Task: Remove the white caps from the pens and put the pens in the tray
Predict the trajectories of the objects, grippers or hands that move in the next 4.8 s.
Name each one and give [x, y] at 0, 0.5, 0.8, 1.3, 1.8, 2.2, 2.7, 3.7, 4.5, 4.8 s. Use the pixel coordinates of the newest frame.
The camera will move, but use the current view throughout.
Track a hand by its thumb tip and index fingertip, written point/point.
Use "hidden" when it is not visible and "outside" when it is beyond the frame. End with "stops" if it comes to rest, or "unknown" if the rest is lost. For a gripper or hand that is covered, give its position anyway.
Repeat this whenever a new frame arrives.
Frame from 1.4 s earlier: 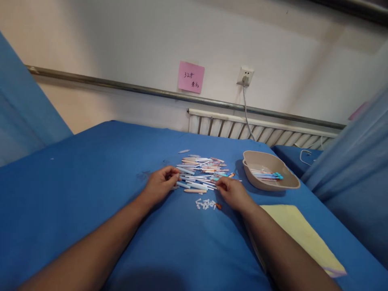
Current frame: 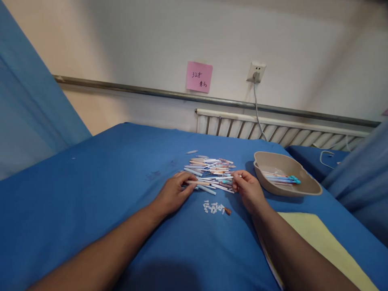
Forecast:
peach pen barrel: [196, 182] [194, 180] [196, 182] [202, 188] [208, 200] [210, 197] [191, 178] [191, 189] [189, 184] [190, 185]
white pen refill: [223, 178] [222, 178] [218, 179] [215, 190] [217, 196] [224, 187] [232, 176] [227, 182] [228, 181] [225, 183]
left hand: [196, 184]/[198, 184] [197, 181]/[197, 181] [199, 183]/[198, 183] [202, 191]/[203, 190] [208, 202]/[208, 204] [208, 204]/[207, 205] [193, 183]/[192, 183] [195, 191]/[193, 194] [202, 188]/[199, 193] [203, 190]/[200, 195]
right hand: [234, 174]/[234, 177] [235, 173]/[235, 177] [229, 175]/[228, 179] [217, 186]/[210, 189] [216, 188]/[212, 195] [219, 187]/[219, 190] [240, 170]/[237, 177] [227, 179]/[225, 182] stops

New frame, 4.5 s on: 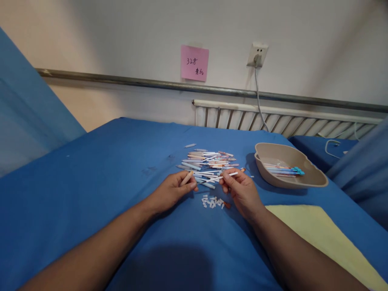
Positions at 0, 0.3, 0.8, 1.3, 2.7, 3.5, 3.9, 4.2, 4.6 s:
peach pen barrel: [187, 179] [187, 180] [188, 181] [186, 180] [193, 183] [201, 198] [204, 193] [194, 196] [193, 193]
white pen refill: [226, 176] [223, 178] [218, 183] [217, 185] [223, 179] [212, 193] [213, 186] [203, 175] [201, 173]
left hand: [199, 184]/[195, 189] [199, 186]/[196, 191] [200, 188]/[197, 192] [200, 183]/[198, 187] [197, 182]/[194, 193] [208, 196]/[202, 207] [209, 195]/[208, 202] [201, 185]/[206, 191] [200, 184]/[203, 187]
right hand: [225, 174]/[223, 177] [223, 176]/[221, 178] [217, 180]/[218, 183] [215, 183]/[216, 185] [224, 178]/[224, 180] [212, 188]/[206, 191] [232, 175]/[212, 176] [237, 164]/[228, 170] [230, 169]/[232, 174]

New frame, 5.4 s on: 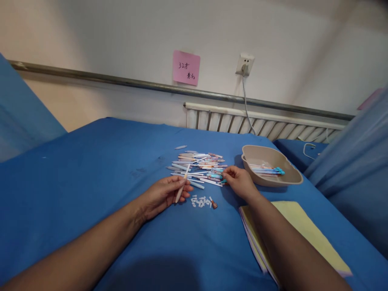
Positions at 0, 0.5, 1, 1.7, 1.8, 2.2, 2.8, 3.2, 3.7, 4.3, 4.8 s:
peach pen barrel: [180, 192] [180, 191] [180, 192] [188, 190] [189, 190] [190, 193] [183, 195] [185, 196] [191, 192] stops
white pen refill: [187, 171] [187, 171] [187, 172] [199, 183] [199, 183] hidden hidden hidden hidden hidden hidden
turquoise pen upper barrel: hidden hidden [215, 177] [213, 177] [212, 177] [205, 186] [200, 192] [202, 196] [204, 192] [207, 193] [203, 191]
left hand: [187, 183]/[188, 184] [187, 183]/[188, 184] [186, 183]/[188, 184] [193, 189]/[192, 194] [194, 190]/[192, 195] [195, 194]/[193, 198] [193, 196]/[192, 201] [194, 198]/[196, 197] [191, 187]/[189, 189] [193, 197]/[189, 195] [193, 194]/[190, 193]
right hand: [223, 174]/[223, 176] [218, 179]/[217, 175] [218, 181]/[218, 178] [217, 173]/[216, 175] [216, 174]/[215, 176] [206, 187]/[206, 186] [204, 191]/[205, 197] [198, 198]/[200, 197] [202, 192]/[202, 197] stops

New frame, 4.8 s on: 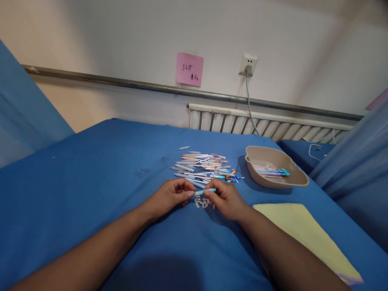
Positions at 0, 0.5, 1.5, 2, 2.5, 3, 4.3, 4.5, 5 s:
turquoise pen upper barrel: [207, 191] [208, 195] [203, 182] [198, 183] [201, 184] [203, 185] stops
brown pen topper: [218, 206] [218, 206] [218, 206] [215, 205] [218, 174] [216, 178] stops
left hand: [197, 194]/[194, 193] [198, 196]/[197, 193] [198, 192]/[198, 196] [197, 193]/[192, 191] [196, 191]/[194, 192] [196, 192]/[195, 194] [197, 195]/[197, 198] [197, 196]/[199, 200] [199, 196]/[201, 198]
right hand: [205, 193]/[207, 197] [202, 200]/[201, 198] [223, 171]/[224, 185] [214, 211]/[219, 208] [219, 179]/[218, 180] [217, 181]/[215, 181] [216, 180]/[221, 187] [216, 180]/[221, 190] [228, 173]/[219, 176]

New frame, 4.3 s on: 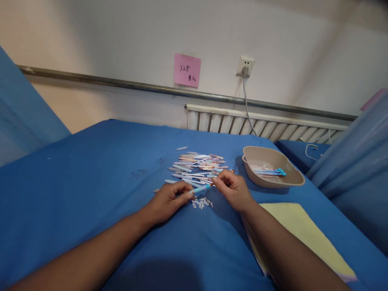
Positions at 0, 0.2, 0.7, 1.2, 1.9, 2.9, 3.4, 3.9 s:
peach pen barrel: [190, 193] [191, 194] [191, 193] [191, 194] [193, 195] [270, 153] hidden hidden
turquoise pen upper barrel: [202, 188] [202, 190] [201, 187] [201, 188] [201, 189] [282, 152] [273, 161] [272, 162]
brown pen topper: [213, 180] [213, 178] [214, 178] [212, 179] [213, 180] [302, 151] [287, 160] [284, 163]
left hand: [193, 195]/[194, 199] [194, 197]/[196, 201] [195, 197]/[198, 198] [196, 196]/[197, 198] [198, 196]/[199, 200] [275, 155]/[271, 157] [266, 161]/[262, 161] [264, 162]/[261, 163]
right hand: [213, 181]/[217, 188] [212, 180]/[217, 191] [224, 173]/[216, 177] [213, 179]/[212, 181] [225, 173]/[212, 183] [207, 174]/[204, 177] unknown

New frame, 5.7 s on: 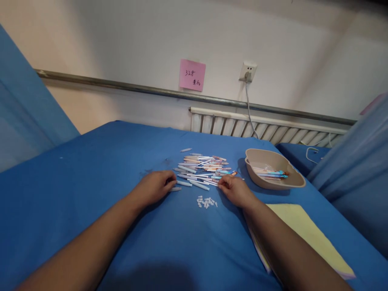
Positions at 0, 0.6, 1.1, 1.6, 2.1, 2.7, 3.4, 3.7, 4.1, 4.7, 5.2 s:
grey pen barrel: [175, 189] [178, 191] [180, 191] [188, 187] [186, 188] [184, 179] [187, 192] [189, 194] [193, 194] [185, 194] [174, 188]
white pen refill: hidden hidden hidden [206, 180] [208, 176] [208, 175] [200, 190] [199, 194] [202, 185] [192, 174] [184, 168]
left hand: [176, 183]/[177, 184] [177, 190]/[174, 192] [183, 192]/[180, 193] [189, 184]/[189, 185] [189, 184]/[187, 185] [187, 180]/[186, 180] [194, 193]/[192, 193] [196, 197]/[197, 197] [198, 195]/[200, 195] [191, 185]/[193, 183] [183, 178]/[186, 175]
right hand: [221, 185]/[219, 187] [208, 186]/[207, 186] [212, 189]/[211, 186] [215, 188]/[213, 188] [219, 176]/[219, 178] [221, 174]/[222, 176] [208, 188]/[210, 192] [205, 192]/[208, 197] [225, 170]/[217, 176] [224, 174]/[224, 179] [230, 168]/[230, 172]

